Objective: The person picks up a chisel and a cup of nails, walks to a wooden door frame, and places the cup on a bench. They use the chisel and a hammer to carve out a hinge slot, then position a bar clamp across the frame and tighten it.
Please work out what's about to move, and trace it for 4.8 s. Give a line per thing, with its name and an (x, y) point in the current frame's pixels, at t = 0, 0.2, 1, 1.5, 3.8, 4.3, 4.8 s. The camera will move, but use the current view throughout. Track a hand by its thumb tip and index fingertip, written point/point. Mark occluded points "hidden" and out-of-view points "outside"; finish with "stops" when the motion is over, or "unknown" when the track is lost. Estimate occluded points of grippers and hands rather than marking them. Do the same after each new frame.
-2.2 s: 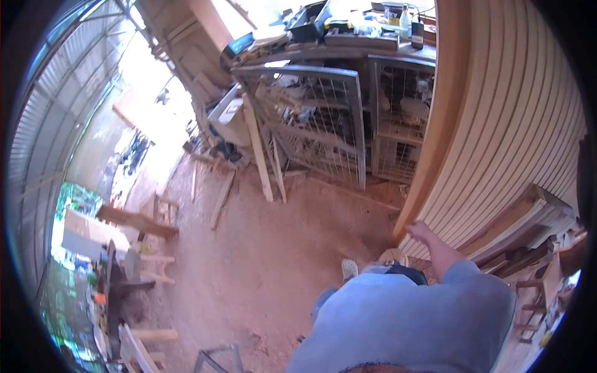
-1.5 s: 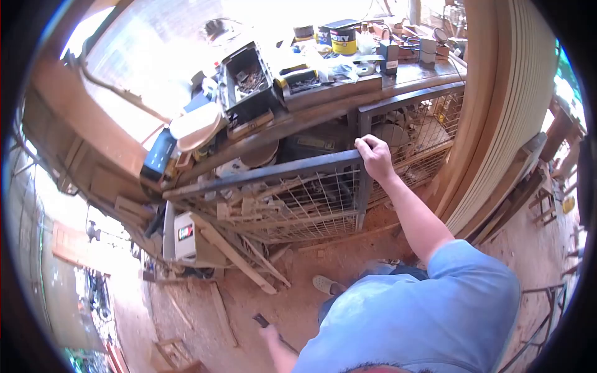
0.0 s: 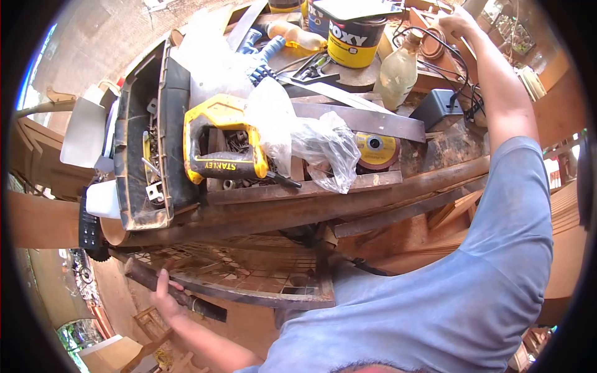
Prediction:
wooden-handled chisel: (177, 292) (179, 293) (175, 329) (189, 346) hidden (203, 335) (214, 340)
small white plastic tub: hidden hidden (167, 275) (195, 347) hidden (472, 51) outside
left hand: (161, 271)/(166, 267) (161, 274)/(168, 268) (195, 336)/(179, 312) (203, 357)/(188, 325) unknown
right hand: (437, 26)/(446, 27) (440, 27)/(447, 19) (181, 312)/(117, 220) (195, 362)/(179, 337) unknown

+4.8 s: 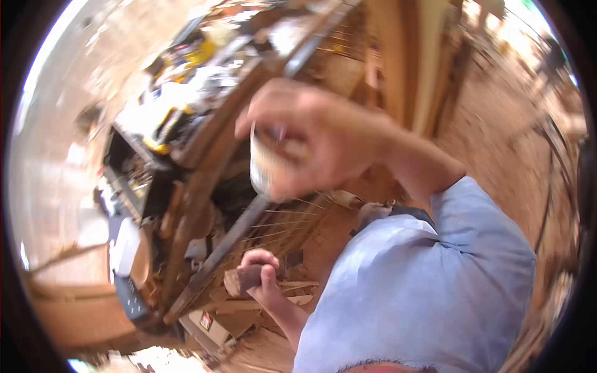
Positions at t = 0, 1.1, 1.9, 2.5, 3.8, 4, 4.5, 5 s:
wooden-handled chisel: (257, 275) (508, 201) (537, 152) (535, 104) (547, 92) (553, 95) (558, 95) hidden
small white plastic tub: (278, 160) (525, 207) (538, 140) (535, 100) (546, 94) (552, 99) (559, 103) hidden
round peel-off tub lid: (283, 145) (525, 207) (551, 149) (542, 114) (550, 97) (556, 105) (555, 152) hidden
left hand: (270, 270)/(265, 257) (512, 195)/(513, 176) (534, 132)/(536, 135) (533, 93)/(533, 94) (547, 93)/(546, 92) (553, 97)/(552, 97) (559, 100)/(559, 99) unknown
right hand: (281, 172)/(245, 126) (529, 232)/(551, 200) (552, 156)/(554, 156) (545, 120)/(545, 121) (551, 96)/(550, 98) (556, 102)/(554, 103) (557, 151)/(554, 157) unknown

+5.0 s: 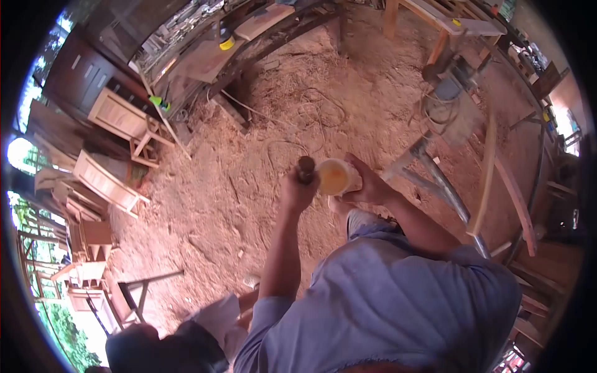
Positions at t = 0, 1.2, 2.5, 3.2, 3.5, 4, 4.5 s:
wooden-handled chisel: (306, 172) (303, 3) (307, 1) stops
small white plastic tub: (336, 177) (351, 8) (356, 54) (355, 38) stops
left hand: (314, 173)/(306, 175) (291, 3)/(296, 5) (327, 41)/(322, 41) (355, 40)/(355, 37) (360, 41)/(359, 40) stops
right hand: (345, 197)/(349, 157) (343, 11)/(356, 6) (355, 56)/(359, 53) (356, 37)/(354, 39) (358, 35)/(355, 40) (355, 34)/(356, 37) (354, 37)/(353, 42)

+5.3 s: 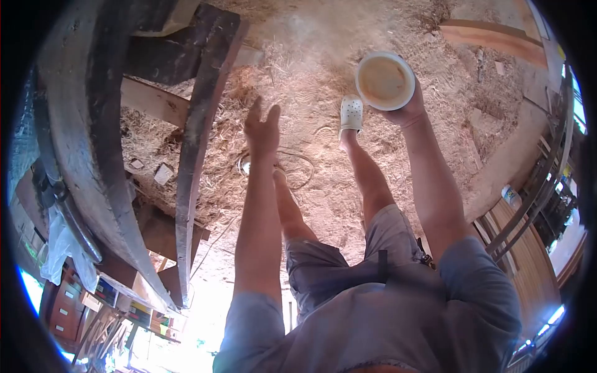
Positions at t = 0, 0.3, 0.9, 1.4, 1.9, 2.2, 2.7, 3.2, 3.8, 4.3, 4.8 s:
small white plastic tub: (384, 81) (398, 58) (352, 90) (332, 98) (336, 100) (331, 89) (319, 92) (397, 89) hidden hidden (234, 100)
left hand: (275, 106)/(262, 99) (214, 109)/(196, 106) (216, 61)/(209, 66) (346, 133)/(331, 94) (353, 126)/(344, 101) (342, 108)/(339, 95) (334, 119)/(337, 102) (280, 116)/(261, 113) (236, 236)/(221, 231) (212, 273)/(214, 271) (86, 300)/(88, 286)
right hand: (392, 64)/(376, 61) (393, 58)/(416, 51) (373, 80)/(347, 78) (346, 80)/(326, 82) (338, 90)/(330, 81) (333, 98)/(324, 75) (323, 73)/(314, 67) (423, 79)/(393, 62) unknown

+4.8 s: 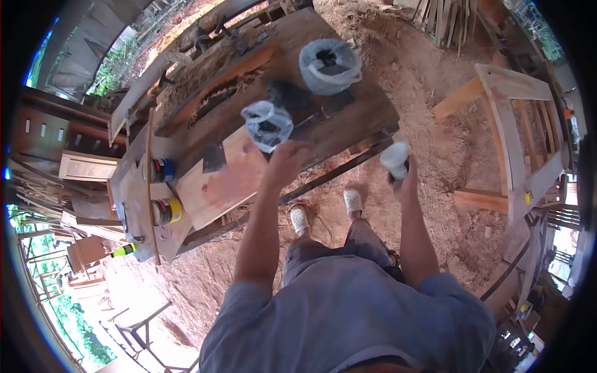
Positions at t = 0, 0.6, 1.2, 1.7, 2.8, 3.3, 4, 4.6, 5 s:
wooden-handled chisel: (312, 117) (316, 117) (247, 290) (239, 351) outside outside outside (425, 367) (442, 366)
small white plastic tub: (396, 159) (420, 159) (267, 272) (232, 339) outside outside outside (430, 365) (446, 362)
left hand: (300, 147)/(306, 147) (312, 135)/(304, 128) (255, 290)/(255, 283) (236, 350)/(235, 346) outside outside outside (433, 364)/(430, 365) (450, 360)/(446, 361)
right hand: (410, 155)/(399, 154) (438, 140)/(411, 133) (253, 261)/(254, 273) (217, 329)/(220, 329) outside outside outside outside outside

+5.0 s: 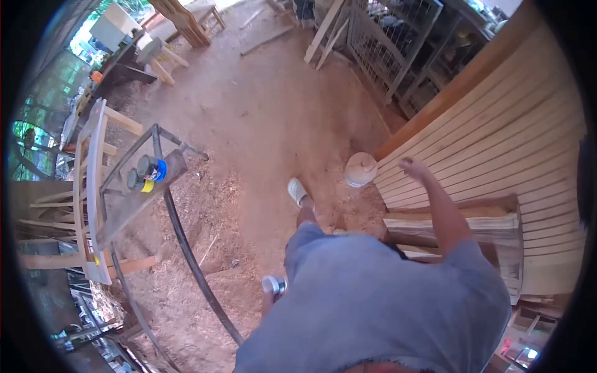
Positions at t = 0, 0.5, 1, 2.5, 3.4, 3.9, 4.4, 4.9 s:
wooden-handled chisel: (277, 297) (220, 147) (229, 161) (318, 55) (327, 66) (325, 68) stops
small white plastic tub: (274, 284) (217, 128) (230, 147) (322, 58) (334, 68) (332, 71) stops
metal-framed wire mesh cabinet door: (387, 45) (387, 45) (400, 34) (295, 34) stops
left hand: (266, 279)/(275, 282) (216, 133)/(224, 135) (220, 140)/(230, 146) (320, 54)/(320, 59) (329, 64)/(330, 69) (327, 67)/(328, 72) stops
right hand: (398, 163)/(399, 162) (460, 36)/(457, 40) (437, 23)/(442, 24) (390, 28)/(392, 31) (372, 21)/(375, 23) (395, 34)/(394, 37) (400, 25)/(403, 26) (382, 23)/(386, 23)

